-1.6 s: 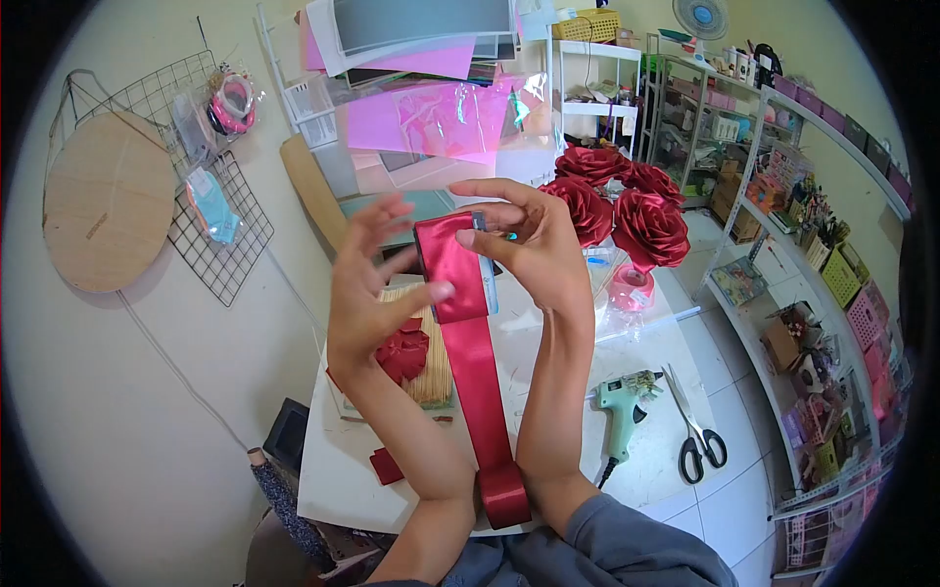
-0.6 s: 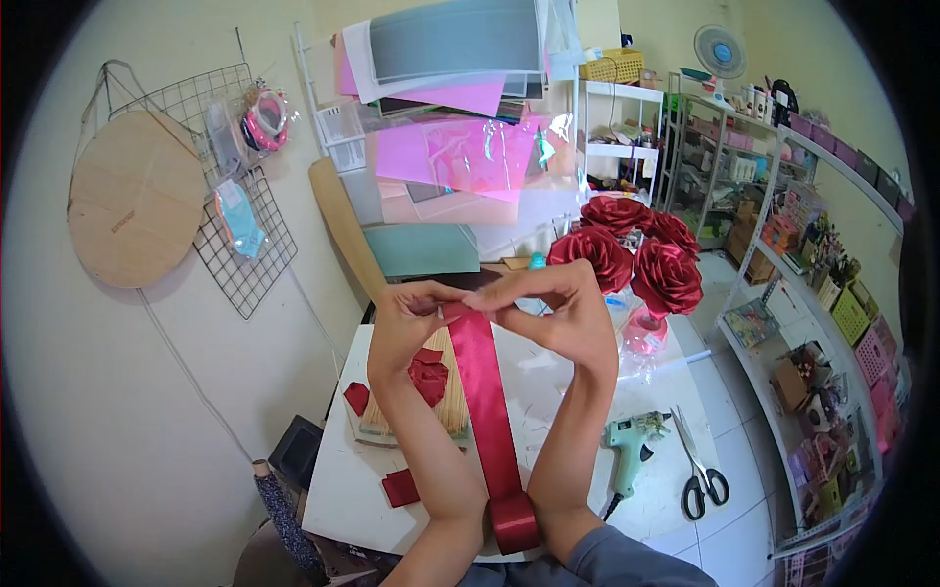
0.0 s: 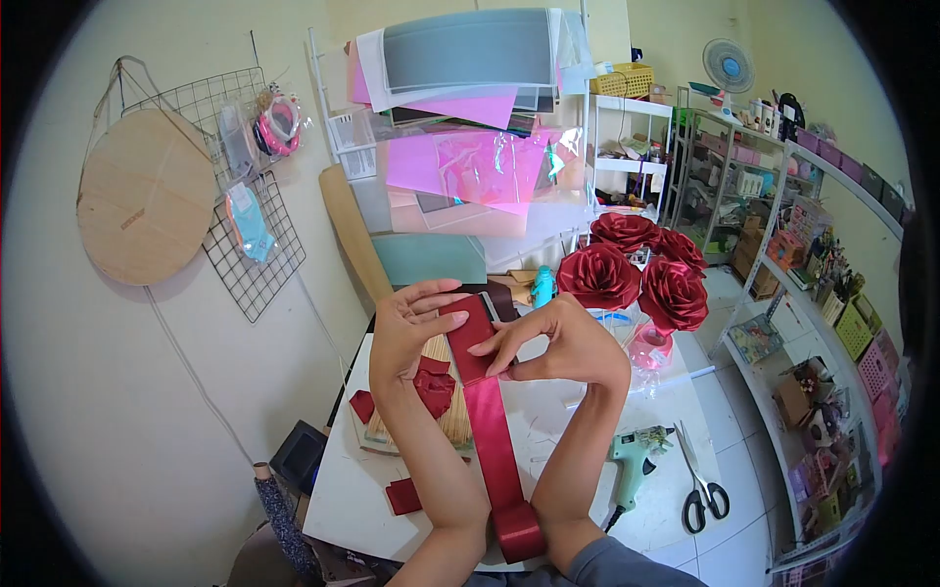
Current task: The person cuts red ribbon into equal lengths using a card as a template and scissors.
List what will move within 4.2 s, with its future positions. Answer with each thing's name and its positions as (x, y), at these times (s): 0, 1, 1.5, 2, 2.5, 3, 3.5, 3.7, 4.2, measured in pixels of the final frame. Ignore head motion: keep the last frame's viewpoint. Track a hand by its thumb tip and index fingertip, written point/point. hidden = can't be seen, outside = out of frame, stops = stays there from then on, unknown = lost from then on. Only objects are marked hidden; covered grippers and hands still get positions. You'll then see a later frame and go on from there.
card wrapped in red ribbon: (473, 336) (468, 315) (487, 339) (492, 326) (488, 317) (492, 310) (488, 305) stops
left hand: (462, 318)/(453, 285) (459, 297)/(443, 265) (493, 354)/(486, 303) (492, 348)/(474, 279) (491, 332)/(473, 299) (499, 331)/(484, 287) (473, 329)/(467, 304) (490, 317)/(482, 290) (501, 321)/(492, 283)
right hand: (515, 369)/(495, 361) (490, 350)/(483, 334) (521, 305)/(496, 288) (522, 298)/(499, 281) (523, 303)/(507, 265) (509, 309)/(512, 286) (556, 220)/(565, 211) (734, 344)/(737, 313) (702, 518)/(716, 486)

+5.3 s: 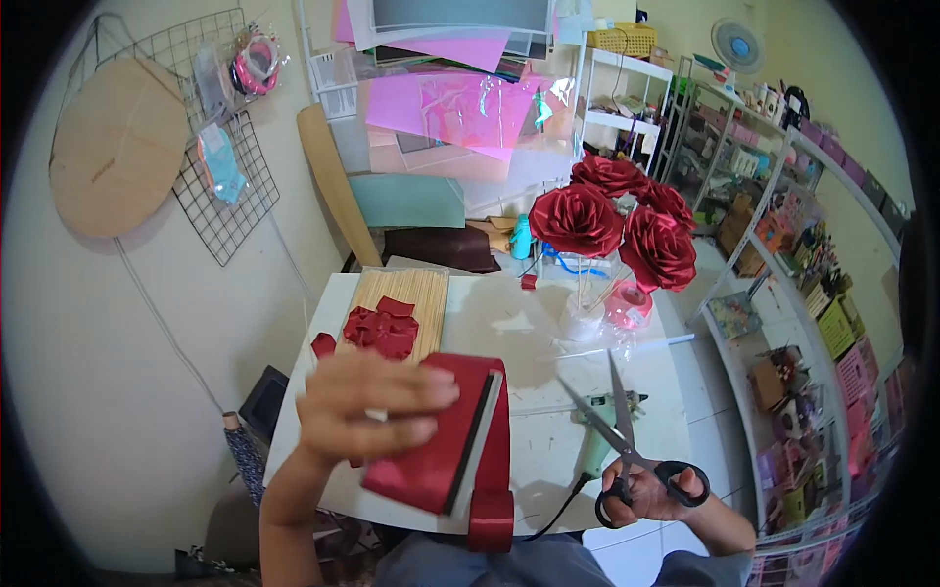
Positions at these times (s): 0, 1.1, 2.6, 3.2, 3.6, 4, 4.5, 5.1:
card wrapped in red ribbon: (435, 434) (513, 502) (464, 466) (486, 485) (485, 478) (484, 481) (486, 465) (498, 474)
black-handled scissors: (629, 456) (606, 457) (568, 499) (550, 511) (546, 505) (545, 505) (545, 499) (553, 505)
left hand: (432, 431)/(431, 429) (487, 505)/(487, 516) (469, 457)/(420, 384) (496, 487)/(475, 399) (492, 483)/(499, 425) (487, 484)/(490, 448) (491, 468)/(481, 451) (504, 478)/(493, 458)
right hand: (695, 471)/(600, 484) (571, 505)/(575, 468) (574, 546)/(553, 516) (566, 550)/(536, 533) (565, 547)/(531, 531) (562, 547)/(532, 530) (565, 542)/(530, 529) (580, 546)/(540, 533)

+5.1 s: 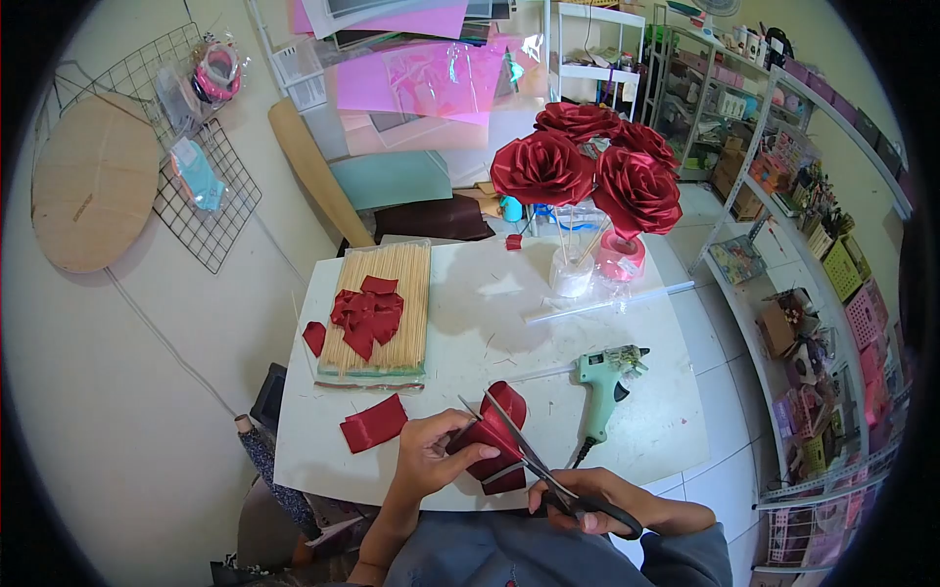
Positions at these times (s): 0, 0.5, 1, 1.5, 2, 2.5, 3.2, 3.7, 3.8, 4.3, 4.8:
card wrapped in red ribbon: (488, 448) (483, 448) (493, 459) (499, 462) (496, 460) (495, 463) (495, 466) (482, 439) (472, 428) (426, 407) (429, 449)
black-handled scissors: (548, 478) (547, 477) (549, 477) (548, 472) (543, 468) (545, 473) (542, 476) (604, 445) (678, 443) (679, 428) (664, 436)
left hand: (495, 452)/(482, 432) (491, 452)/(478, 432) (505, 461)/(487, 440) (508, 464)/(493, 442) (508, 464)/(493, 446) (505, 467)/(494, 443) (506, 472)/(492, 446) (485, 442)/(475, 414) (478, 423)/(464, 397) (418, 394)/(405, 359) (419, 445)/(424, 409)
right hand: (576, 524)/(538, 508) (571, 516)/(541, 513) (580, 516)/(544, 516) (580, 510)/(541, 509) (566, 503)/(534, 508) (572, 509)/(529, 504) (558, 516)/(532, 508) (610, 508)/(596, 473) (649, 461)/(665, 438) (660, 448)/(697, 443) (568, 514)/(541, 497)

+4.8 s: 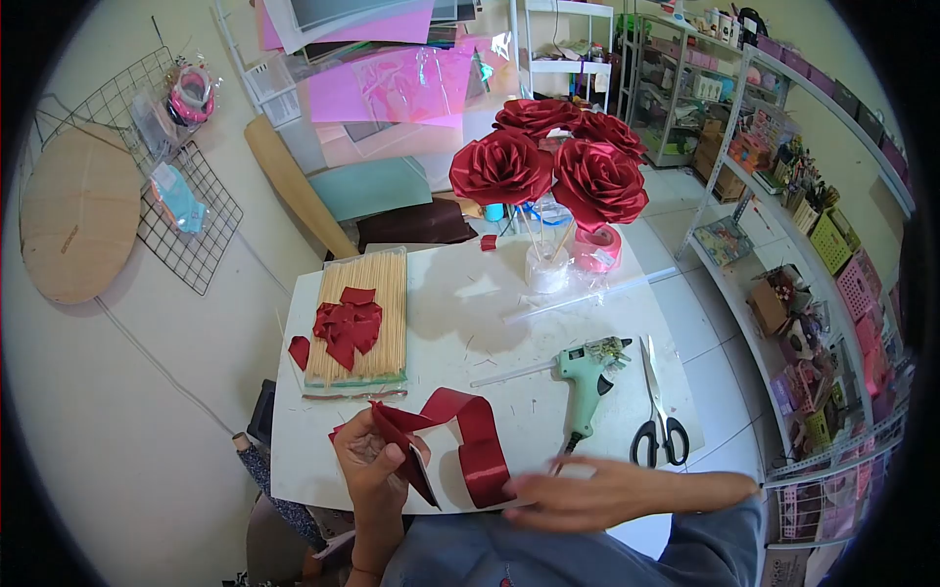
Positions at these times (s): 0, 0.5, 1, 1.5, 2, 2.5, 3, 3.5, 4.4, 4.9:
card wrapped in red ribbon: (404, 453) (407, 384) (405, 346) (413, 297) (396, 286) (377, 348) (396, 373) (504, 407) (479, 362) (454, 353)
roll of red satin ribbon: (486, 477) (472, 430) (445, 391) (433, 340) (432, 318) (457, 288) (459, 274) stops
black-handled scissors: (656, 411) (656, 411) (656, 411) (656, 411) (656, 411) (656, 411) (656, 411) (656, 411) (658, 401) (682, 394)
left hand: (392, 450)/(398, 415) (401, 367)/(394, 337) (397, 323)/(403, 305) (407, 278)/(419, 276) (390, 265)/(403, 260) (375, 328)/(373, 309) (394, 370)/(378, 360) (466, 415)/(442, 397) (456, 379)/(471, 368) (436, 377)/(448, 369)
right hand: (554, 512)/(522, 496) (502, 470)/(472, 441) (465, 407)/(440, 366) (442, 347)/(440, 310) (425, 335)/(448, 290) (448, 300)/(437, 252) (460, 361)/(415, 303) (543, 408)/(541, 388) (651, 454)/(679, 401) (706, 420)/(691, 404)

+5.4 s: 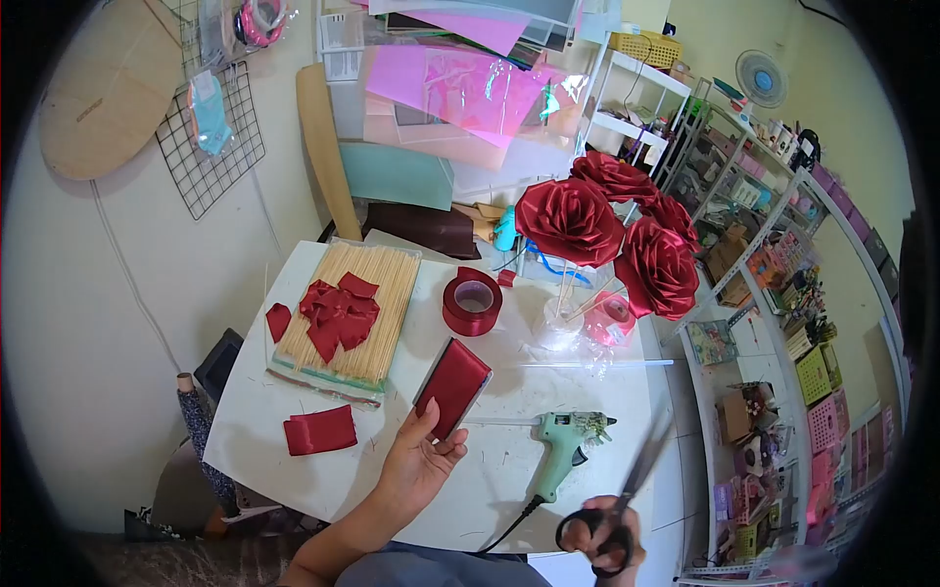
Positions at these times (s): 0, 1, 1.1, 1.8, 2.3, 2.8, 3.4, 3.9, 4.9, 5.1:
card wrapped in red ribbon: (452, 387) (465, 419) (474, 429) (465, 440) (457, 444) (460, 449) (456, 449) (455, 453) (470, 482) (460, 481)
black-handled scissors: (620, 505) (528, 512) (526, 514) (540, 500) (542, 516) (546, 517) (537, 520) (536, 520) (551, 525) (543, 529)
left hand: (425, 402)/(437, 399) (431, 426)/(446, 413) (443, 435)/(459, 420) (438, 447)/(446, 422) (432, 441)/(440, 418) (430, 449)/(442, 426) (430, 448)/(437, 426) (425, 449)/(431, 418) (438, 481)/(427, 448) (433, 480)/(413, 445)
right hand: (604, 554)/(590, 502) (590, 541)/(490, 532) (581, 543)/(483, 523) (598, 534)/(483, 522) (570, 552)/(498, 541) (585, 549)/(500, 542) (574, 555)/(493, 553) (560, 558)/(495, 551) (589, 559)/(500, 552) (576, 569)/(495, 561)

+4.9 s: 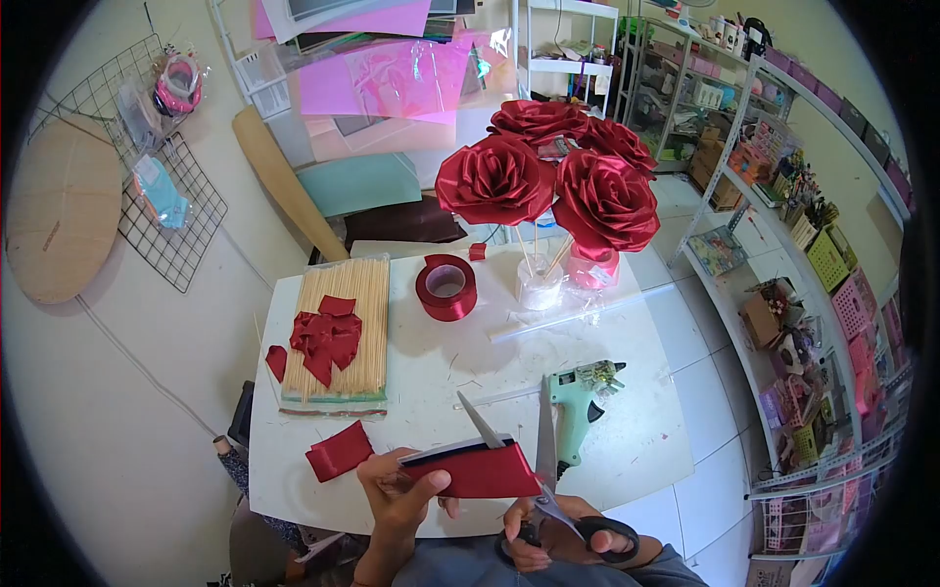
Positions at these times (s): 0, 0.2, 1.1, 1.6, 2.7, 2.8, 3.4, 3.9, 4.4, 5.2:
card wrapped in red ribbon: (468, 470) (459, 471) (460, 475) (466, 478) (483, 489) (477, 485) (488, 482) (468, 457) (489, 452) (484, 459)
black-handled scissors: (546, 503) (538, 508) (538, 510) (546, 513) (554, 509) (553, 508) (559, 496) (590, 482) (597, 433) (588, 438)
left hand: (436, 476)/(419, 446) (431, 476)/(405, 446) (427, 475)/(399, 446) (430, 473)/(430, 464) (452, 488)/(450, 479) (448, 486)/(448, 475) (458, 483)/(459, 473) (440, 464)/(440, 447) (471, 467)/(467, 457) (420, 463)/(430, 448)
right hand: (597, 531)/(514, 534) (584, 545)/(511, 544) (565, 562)/(504, 538) (574, 553)/(512, 541) (605, 541)/(514, 538) (592, 546)/(513, 535) (595, 519)/(502, 535) (595, 522)/(543, 519) (525, 467)/(551, 423) (511, 463)/(543, 425)

